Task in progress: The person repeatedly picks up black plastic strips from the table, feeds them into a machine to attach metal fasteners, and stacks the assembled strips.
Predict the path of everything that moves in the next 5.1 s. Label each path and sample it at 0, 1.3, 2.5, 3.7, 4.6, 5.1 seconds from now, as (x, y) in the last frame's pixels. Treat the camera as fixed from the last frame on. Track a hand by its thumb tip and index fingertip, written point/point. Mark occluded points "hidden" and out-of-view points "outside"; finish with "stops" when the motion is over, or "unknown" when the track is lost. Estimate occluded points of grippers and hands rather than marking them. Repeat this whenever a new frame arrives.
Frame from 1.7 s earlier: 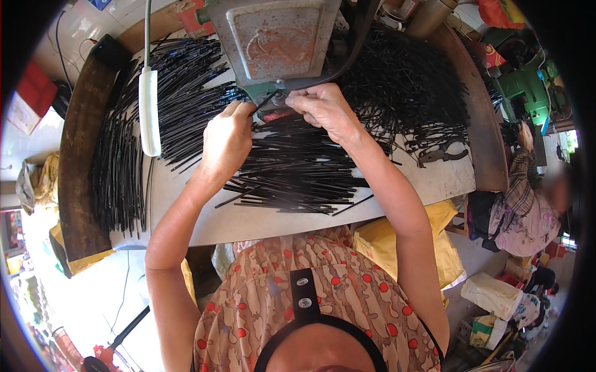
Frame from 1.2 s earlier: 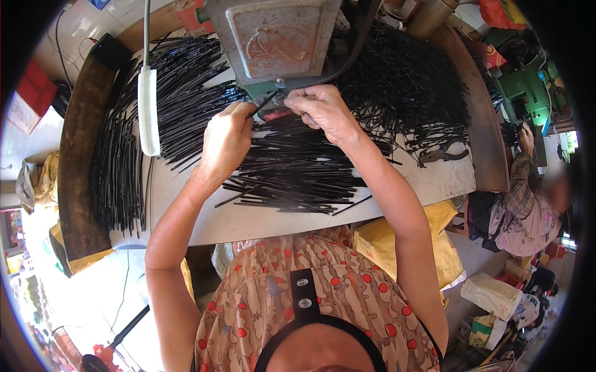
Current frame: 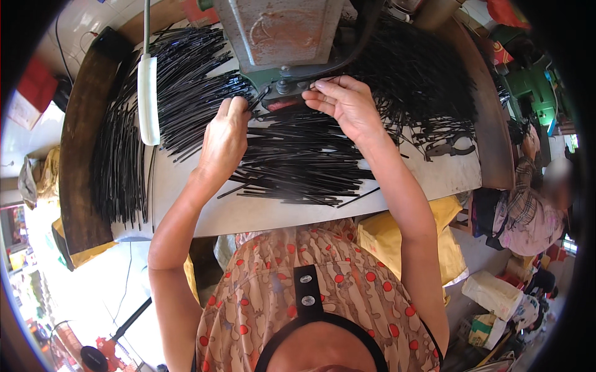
black plastic strip assembly: (258, 99) (270, 89) (292, 92) (286, 83) (252, 135) (252, 141)
left hand: (245, 115)/(245, 109) (258, 102)/(262, 88) (272, 128)/(266, 112) (259, 82)/(269, 89) (263, 98)/(263, 97) (261, 104)/(264, 103)
right hand: (320, 81)/(315, 84) (314, 74)/(307, 72) (310, 82)/(302, 86) (321, 73)/(312, 76) (426, 114)/(426, 107) (377, 116)/(370, 99)

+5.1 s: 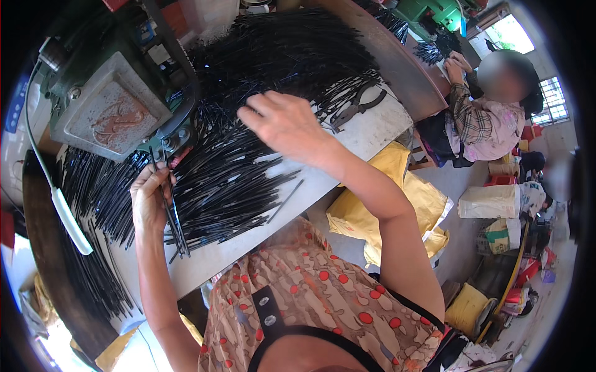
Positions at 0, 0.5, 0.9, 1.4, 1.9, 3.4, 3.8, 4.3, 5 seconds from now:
black plastic strip assembly: (171, 203) (176, 208) (175, 204) (177, 200) (174, 203) (169, 201) (169, 202) (169, 203) (182, 196)
thin black rod: hidden (242, 167) (242, 166) (241, 165) (235, 174) (220, 185) (219, 188) (220, 189) (211, 194)
left hand: (163, 167)/(165, 165) (170, 170)/(169, 152) (167, 169)/(166, 145) (170, 162)/(167, 141) (172, 165)/(167, 151) (172, 160)/(162, 157) (171, 159)/(161, 157) (171, 161)/(161, 159) (173, 152)/(161, 156)
right hand: (263, 122)/(247, 112) (189, 145)/(188, 143) (178, 138)/(177, 144) (176, 139)/(176, 144) (182, 144)/(185, 152) (177, 147)/(180, 157) stops

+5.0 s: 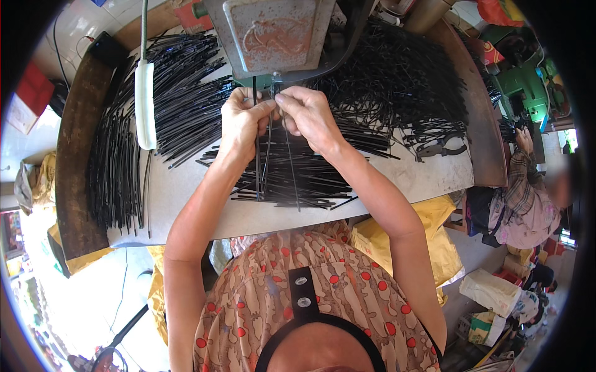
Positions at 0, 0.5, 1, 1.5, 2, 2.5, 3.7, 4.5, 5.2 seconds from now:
black plastic strip assembly: (261, 144) (260, 143) (259, 142) (145, 194) hidden hidden hidden hidden hidden
black plastic strip assembly: hidden hidden hidden hidden (303, 115) (289, 112) (263, 95) (267, 92) (302, 92)
left hand: (273, 100)/(259, 97) (273, 97)/(259, 95) (271, 98)/(262, 97) (155, 158)/(148, 147) (287, 125)/(292, 119) (280, 124)/(283, 114) (261, 106)/(261, 96) (263, 100)/(261, 89) (217, 133)/(221, 128)
right hand: (279, 97)/(275, 107) (278, 94)/(275, 103) (306, 95)/(303, 100) (357, 110)/(353, 111) (351, 117)/(350, 111) (338, 109)/(335, 105) (286, 96)/(283, 97) (285, 94)/(282, 98) (306, 88)/(301, 91)

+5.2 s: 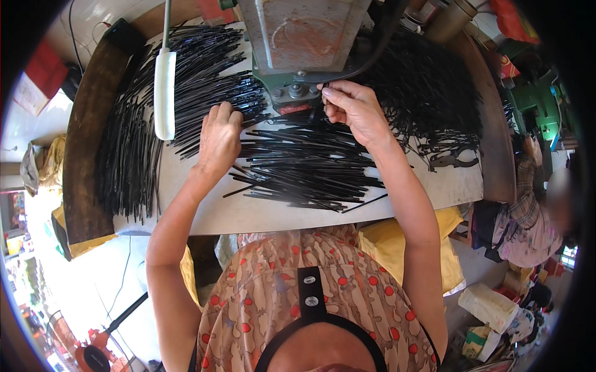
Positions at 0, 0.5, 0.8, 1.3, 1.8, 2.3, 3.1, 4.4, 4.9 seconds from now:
black plastic strip assembly: (322, 93) (278, 94) (282, 92) (284, 91) (268, 101) (285, 136) (289, 88) (269, 88) (284, 149)
left hand: (233, 127)/(238, 122) (261, 108)/(269, 91) (265, 108)/(274, 91) (265, 108)/(274, 91) (253, 113)/(255, 116) (286, 142)/(283, 145) (268, 77)/(277, 86) (265, 82)/(274, 91) (283, 97)/(285, 99)
right hand: (326, 90)/(320, 92) (329, 85)/(324, 86) (328, 81)/(322, 80) (326, 81)/(319, 79) (332, 89)/(328, 91) (300, 106)/(293, 106) (335, 78)/(326, 79) (353, 112)/(347, 110) (396, 123)/(397, 112)

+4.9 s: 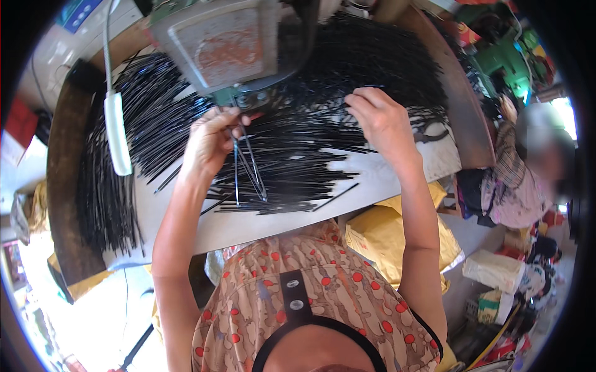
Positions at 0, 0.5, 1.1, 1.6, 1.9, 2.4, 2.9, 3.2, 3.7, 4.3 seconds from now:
black plastic strip assembly: (244, 160) (226, 158) (233, 156) (236, 155) (225, 157) (230, 153) (222, 155) (222, 156) (219, 156) (234, 156)
thin black rod: (348, 108) (303, 148) (302, 148) (302, 150) (293, 159) (277, 157) (281, 157) (279, 158) (280, 160) (268, 166)
left hand: (234, 110)/(235, 111) (238, 119)/(238, 103) (241, 119)/(241, 97) (244, 119)/(241, 99) (238, 119)/(234, 117) (242, 108)/(234, 109) stops
right hand: (351, 112)/(350, 100) (252, 101)/(252, 104) (251, 99)/(249, 105) (250, 99)/(252, 109) (256, 107)/(256, 116) (251, 103)/(248, 112) (252, 104)/(250, 113) (250, 106)/(250, 116) (251, 107)/(249, 117) (249, 110)/(247, 120)

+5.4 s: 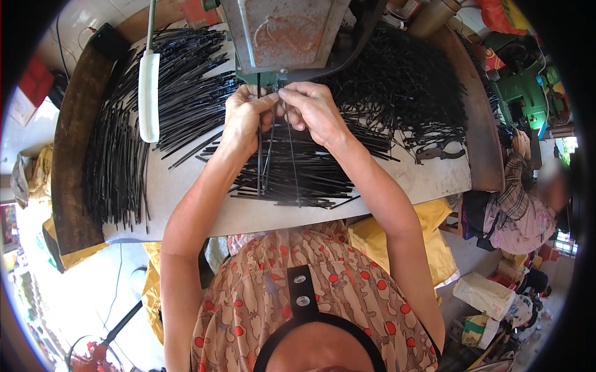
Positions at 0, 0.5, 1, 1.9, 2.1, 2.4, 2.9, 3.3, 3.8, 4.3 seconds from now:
black plastic strip assembly: (264, 141) (261, 139) (141, 183) hidden hidden hidden hidden hidden hidden hidden
black plastic strip: hidden hidden hidden (290, 116) (283, 114) (286, 113) (256, 101) (284, 120) (263, 96) (265, 92)
short thin black strip: hidden hidden hidden hidden hidden hidden (353, 111) (318, 110) (294, 96) (285, 91)
left hand: (276, 93)/(265, 94) (274, 95)/(266, 97) (160, 136)/(152, 123) (275, 125)/(277, 119) (273, 123)/(276, 116) (268, 120)/(270, 112) (250, 116)/(255, 102) (289, 124)/(284, 127) (263, 109)/(261, 103) (262, 100)/(261, 92)
right hand: (282, 91)/(279, 100) (290, 91)/(286, 100) (353, 97)/(349, 99) (356, 117)/(348, 110) (365, 115)/(356, 107) (373, 116)/(364, 110) (364, 113)/(362, 110) (320, 119)/(321, 117) (302, 96)/(298, 101) (290, 93)/(288, 99)

